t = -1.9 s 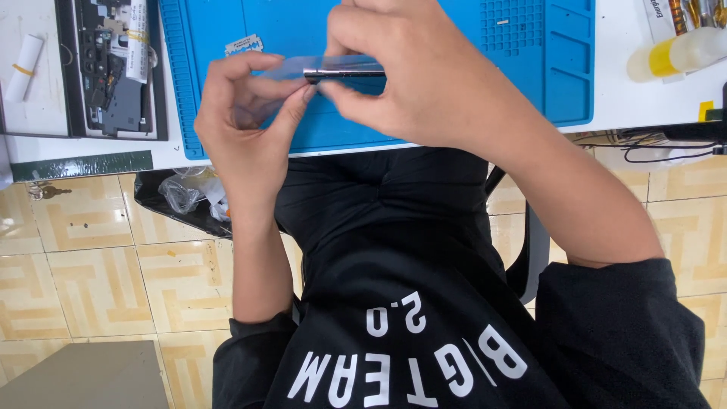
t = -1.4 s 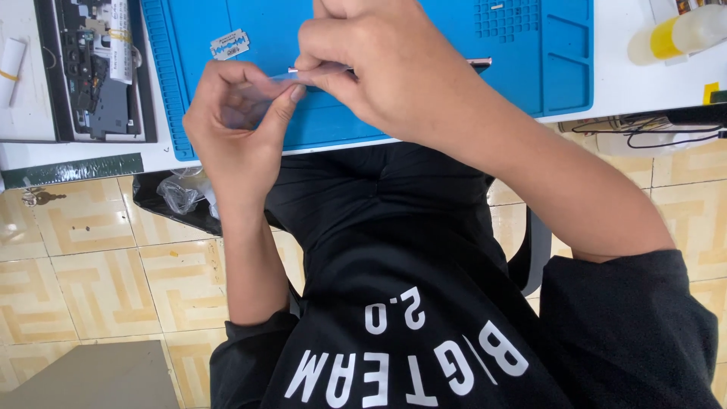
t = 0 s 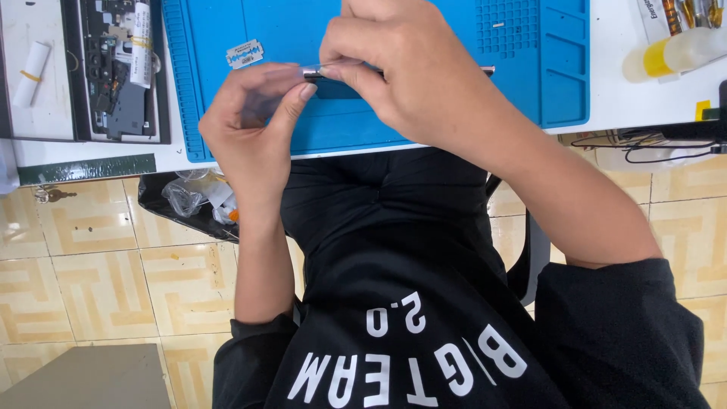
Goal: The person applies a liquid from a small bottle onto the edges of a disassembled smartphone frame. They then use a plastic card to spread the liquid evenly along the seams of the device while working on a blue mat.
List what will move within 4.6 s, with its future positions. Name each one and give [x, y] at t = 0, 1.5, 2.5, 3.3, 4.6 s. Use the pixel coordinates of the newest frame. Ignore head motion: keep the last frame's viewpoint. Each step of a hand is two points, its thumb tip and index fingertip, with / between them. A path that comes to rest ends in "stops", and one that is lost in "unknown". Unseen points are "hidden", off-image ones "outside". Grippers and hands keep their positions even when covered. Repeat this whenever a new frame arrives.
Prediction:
clear plastic card: [273, 91] [281, 88] [298, 73] [282, 85] [281, 107]
left hand: [311, 82]/[293, 70] [311, 89]/[297, 84] [316, 84]/[304, 81] [313, 87]/[306, 79] [317, 96]/[310, 88]
right hand: [323, 58]/[337, 70] [319, 62]/[340, 74] [322, 58]/[345, 67] [331, 55]/[348, 70] [325, 83]/[332, 80]

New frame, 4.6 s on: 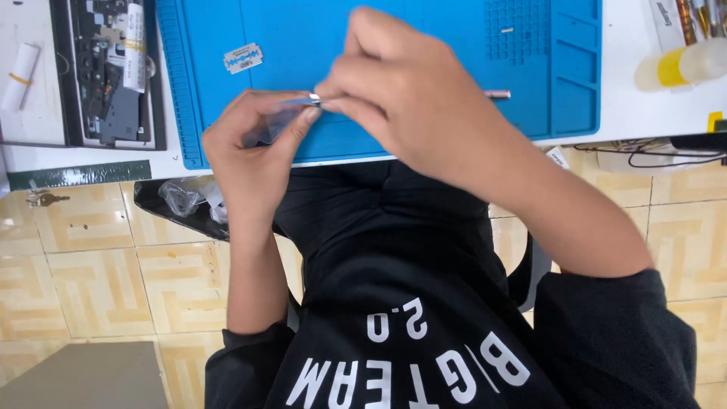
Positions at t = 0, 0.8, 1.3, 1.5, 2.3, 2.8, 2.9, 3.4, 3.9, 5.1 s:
disassembled smartphone: [409, 100] [423, 157] [429, 165] [438, 172] [435, 164] [384, 66] [386, 56] [400, 79] [359, 85] [333, 94]
clear plastic card: [278, 119] [327, 197] [327, 195] [334, 200] [335, 194] [301, 39] [278, 16] outside outside [251, 17]
small bottle with yellow band: [679, 66] [679, 66] [679, 66] [679, 66] [679, 66] [679, 66] [679, 66] [679, 66] [665, 128] [339, 78]
left hand: [317, 108]/[308, 100] [330, 172]/[328, 173] [334, 176]/[330, 175] [339, 183]/[334, 179] [335, 180]/[335, 175] [303, 78]/[259, 44] [303, 61]/[270, 42] [308, 69]/[297, 50] [261, 77]/[249, 40] [236, 93]/[213, 49]
right hand: [325, 97]/[332, 94] [375, 215]/[370, 217] [382, 238]/[361, 219] [384, 244]/[367, 225] [388, 228]/[363, 215] [337, 48]/[343, 25] [344, 19]/outside outside [642, 133]/[686, 84] [319, 125]/[315, 65]

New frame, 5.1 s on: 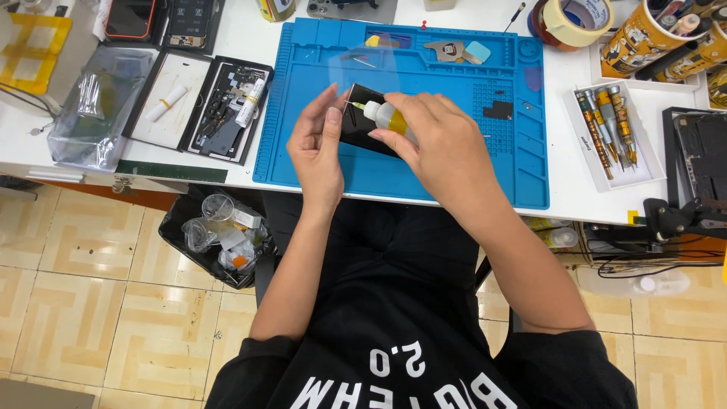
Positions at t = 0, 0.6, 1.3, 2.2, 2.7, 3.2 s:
disassembled smartphone: [389, 124] [389, 125] [403, 126] [372, 131] [358, 140] [360, 141]
clear plastic card: [358, 75] [363, 75] [367, 75] [325, 102] [310, 115] [316, 114]
small bottle with yellow band: [393, 118] [411, 103] [595, 161] [542, 161] stops
left hand: [335, 111]/[331, 86] [334, 111]/[336, 93] [347, 109]/[343, 93] [328, 121]/[324, 101] [310, 129]/[305, 117] [321, 126]/[313, 120]
right hand: [379, 135]/[388, 100] [388, 120]/[407, 82] [581, 158]/[620, 150] [356, 97]/[359, 98] [334, 115]/[336, 115] [341, 111]/[346, 116]

